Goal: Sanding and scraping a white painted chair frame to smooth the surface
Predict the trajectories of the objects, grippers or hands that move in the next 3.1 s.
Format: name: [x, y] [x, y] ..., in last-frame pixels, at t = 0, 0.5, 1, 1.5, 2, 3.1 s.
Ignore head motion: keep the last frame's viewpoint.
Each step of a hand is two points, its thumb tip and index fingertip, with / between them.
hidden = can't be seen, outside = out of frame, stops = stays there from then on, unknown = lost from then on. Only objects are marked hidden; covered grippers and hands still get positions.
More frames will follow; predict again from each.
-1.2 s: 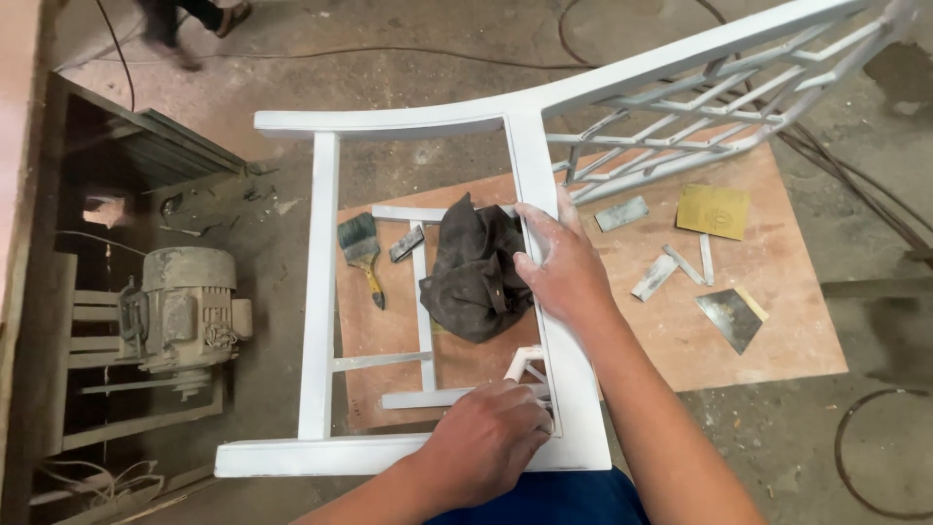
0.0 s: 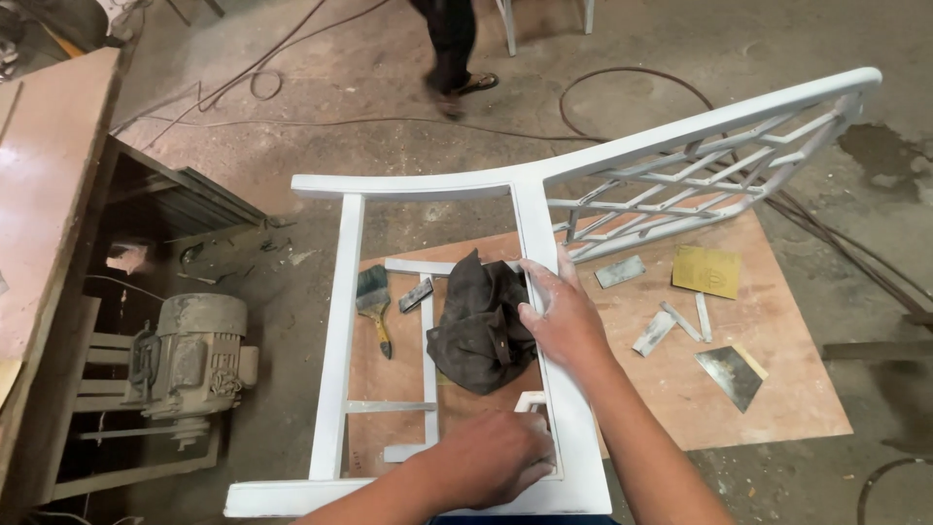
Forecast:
small piece of sandpaper: hidden hidden hidden [539, 435] [513, 454] [521, 450]
left hand: [549, 468]/[533, 467] [556, 469]/[540, 469] [553, 470]/[536, 476] [553, 475]/[538, 478] [541, 445]/[522, 463] [548, 459]/[537, 463]

